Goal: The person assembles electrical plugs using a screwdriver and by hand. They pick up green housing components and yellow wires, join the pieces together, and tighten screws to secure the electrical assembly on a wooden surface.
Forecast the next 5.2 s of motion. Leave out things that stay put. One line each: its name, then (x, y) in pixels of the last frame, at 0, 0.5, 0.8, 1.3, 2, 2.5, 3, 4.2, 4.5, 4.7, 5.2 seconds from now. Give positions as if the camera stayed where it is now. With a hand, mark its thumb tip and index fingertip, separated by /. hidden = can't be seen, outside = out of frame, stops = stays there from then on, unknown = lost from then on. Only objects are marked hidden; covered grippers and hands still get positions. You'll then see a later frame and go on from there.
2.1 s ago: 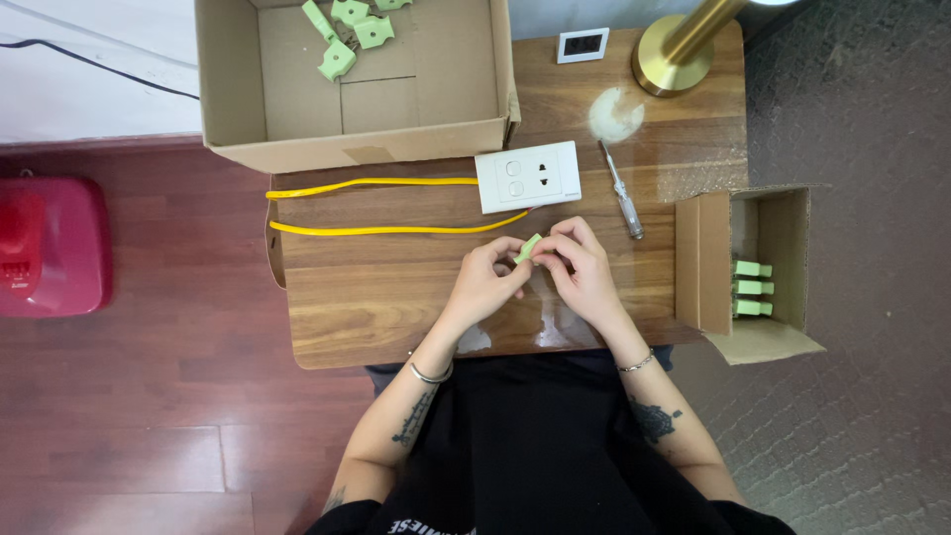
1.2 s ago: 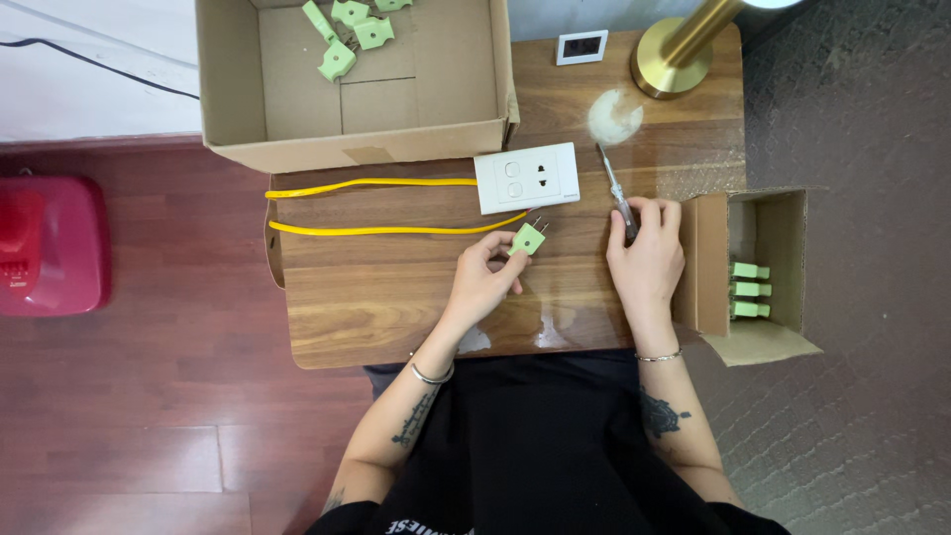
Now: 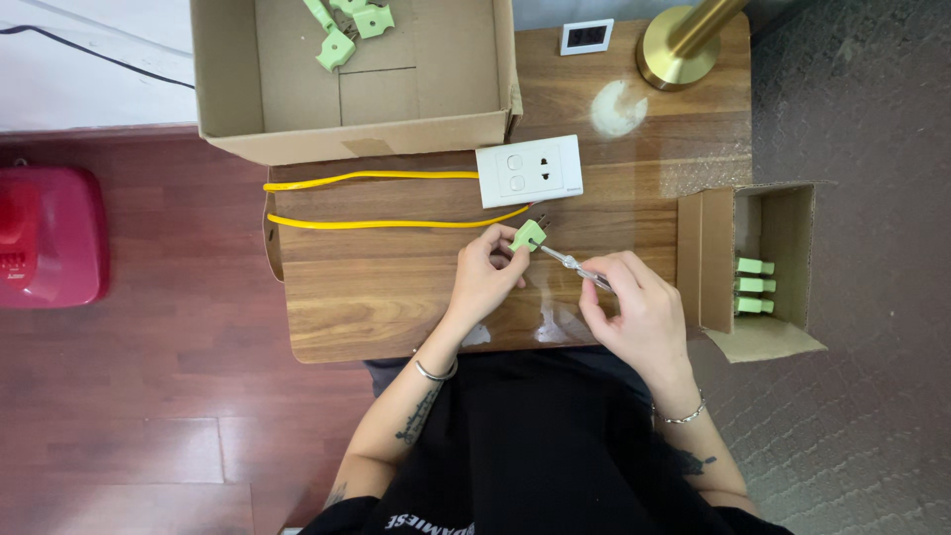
right hand: (589, 280)/(583, 273) (582, 272)/(583, 257) (585, 274)/(580, 252) (583, 274)/(581, 256) (584, 272)/(593, 266) (578, 266)/(585, 264) (579, 271)/(579, 271) (576, 267)/(585, 264) (565, 269)/(587, 278) (574, 265)/(596, 265) (583, 274)/(590, 272)

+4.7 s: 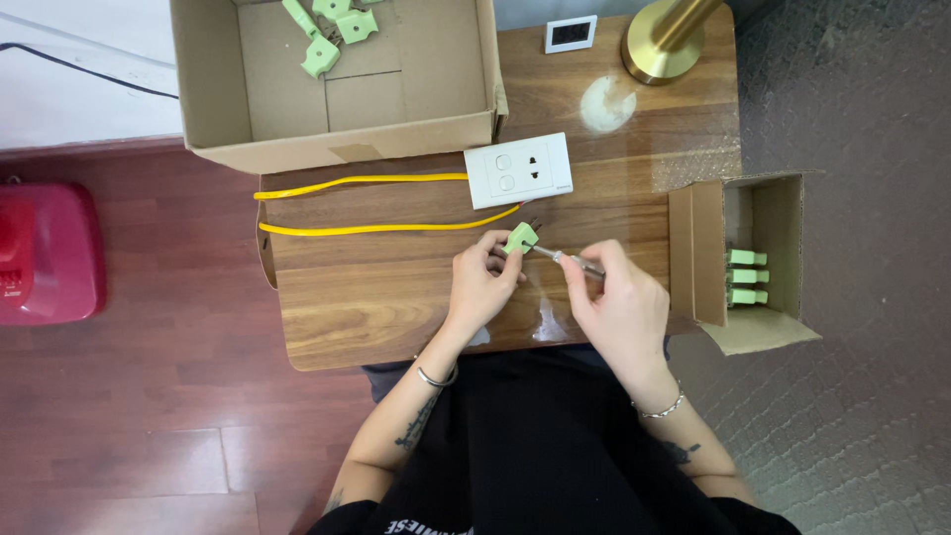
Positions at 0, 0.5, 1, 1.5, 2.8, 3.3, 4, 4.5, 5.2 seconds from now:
light green two-pin plug: (522, 238) (523, 241) (524, 241) (524, 239) (525, 248) (603, 250) hidden hidden hidden
clear-handled screwdriver: (563, 259) (566, 262) (560, 267) (566, 264) (600, 201) (593, 205) (601, 205) stops
left hand: (516, 253)/(519, 240) (518, 256)/(521, 241) (518, 258)/(522, 241) (520, 256)/(522, 241) (520, 261)/(524, 247) (611, 266)/(594, 247) (753, 240)/(755, 244) (754, 254)/(755, 251) (744, 256)/(751, 254)
right hand: (564, 263)/(586, 263) (574, 273)/(581, 270) (561, 269)/(584, 285) (569, 264)/(594, 283) (600, 219)/(614, 215) (610, 221)/(616, 209) (621, 221)/(621, 213) stops

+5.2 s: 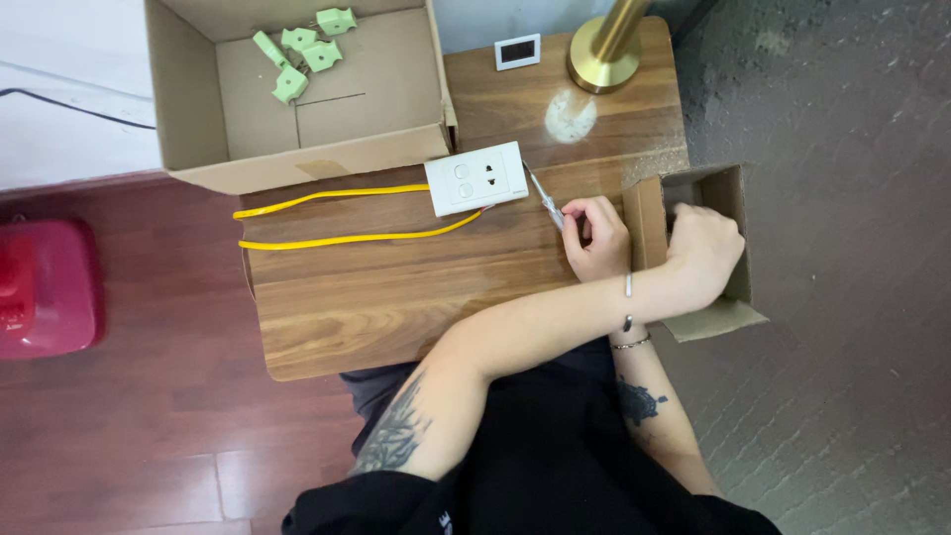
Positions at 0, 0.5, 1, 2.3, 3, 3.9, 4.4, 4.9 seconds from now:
light green two-pin plug: (290, 85) (290, 85) (297, 77) (479, 248) (487, 254) stops
left hand: (697, 248)/(703, 245) (503, 135)/(503, 137) (284, 84)/(273, 70) (468, 263)/(469, 253) (491, 264)/(486, 242) (490, 259)/(484, 249) (491, 257)/(483, 235) (492, 257)/(489, 236)
right hand: (568, 216)/(564, 211) (566, 222)/(562, 216) (567, 213)/(561, 213) (563, 218)/(558, 214) (563, 218)/(557, 212) (559, 216)/(555, 210) (556, 215)/(555, 211) (549, 218)/(560, 217)

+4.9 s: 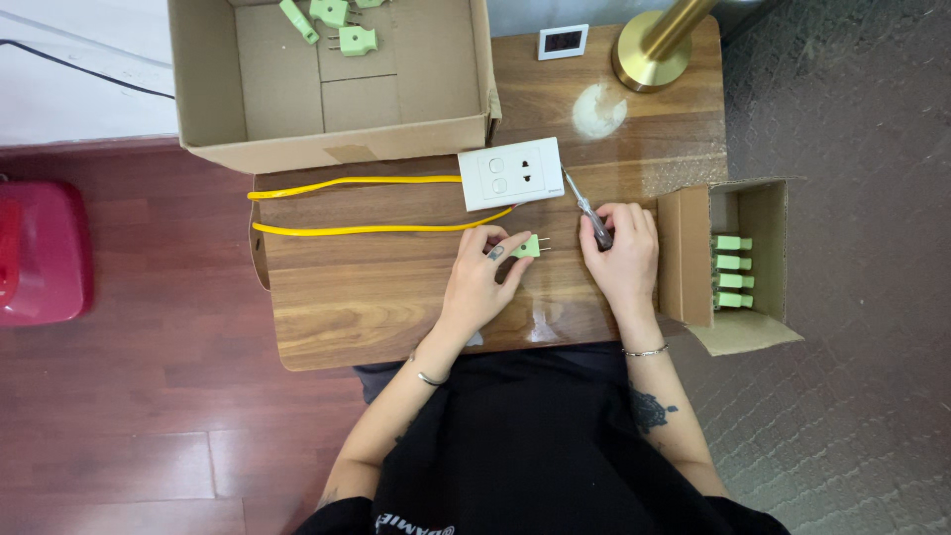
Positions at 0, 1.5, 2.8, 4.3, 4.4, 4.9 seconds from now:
clear-handled screwdriver: (585, 207) (544, 226) (537, 236) (534, 232) (532, 229) (539, 235)
right hand: (587, 220)/(599, 219) (524, 223)/(541, 220) (538, 232)/(521, 231) (512, 242)/(522, 224) (518, 236)/(515, 221) (518, 242)/(539, 217)

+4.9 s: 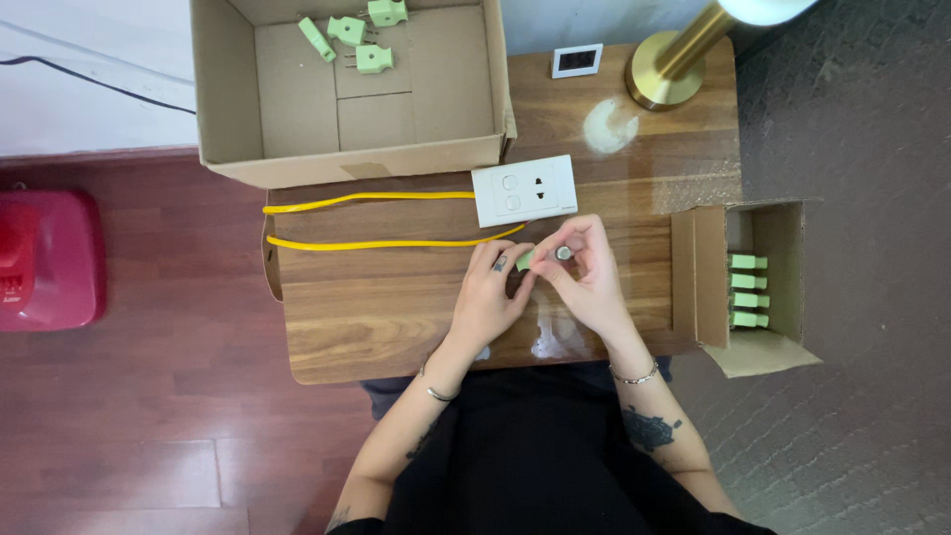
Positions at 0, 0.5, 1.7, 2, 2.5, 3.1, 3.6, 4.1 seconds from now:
clear-handled screwdriver: (556, 254) (549, 249) (549, 266) (548, 256) (547, 264) (547, 255) (547, 253) (630, 231)
right hand: (534, 261)/(555, 236) (544, 259)/(542, 223) (528, 276)/(539, 259) (550, 259)/(527, 243) (526, 275)/(539, 256) (540, 262)/(536, 243) (544, 255)/(537, 240) (627, 232)/(638, 219)

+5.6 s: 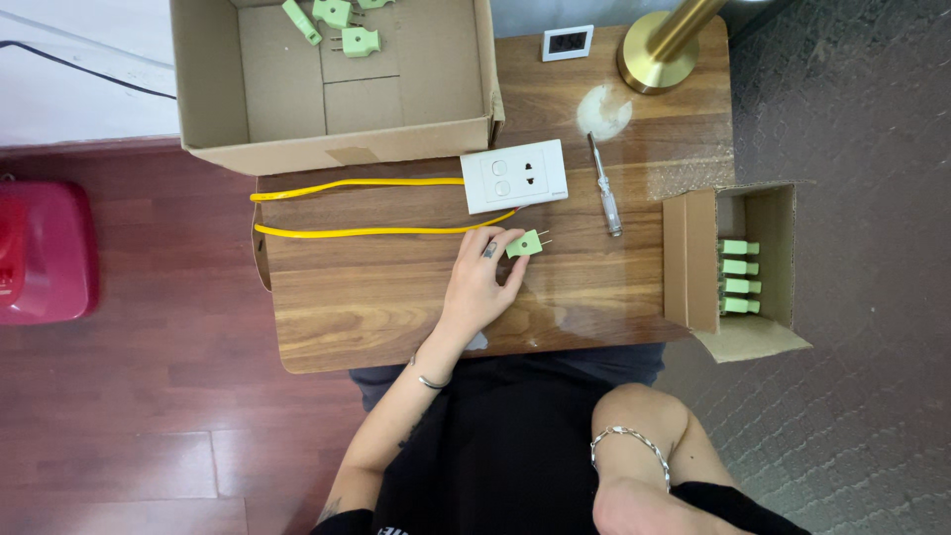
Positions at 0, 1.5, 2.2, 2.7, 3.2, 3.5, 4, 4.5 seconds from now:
light green plug cover: hidden hidden hidden hidden hidden hidden (527, 250) (539, 225)
left hand: (523, 258)/(522, 234) (513, 255)/(512, 229) (513, 274)/(516, 247) (510, 277)/(513, 242) (513, 275)/(512, 248) stops

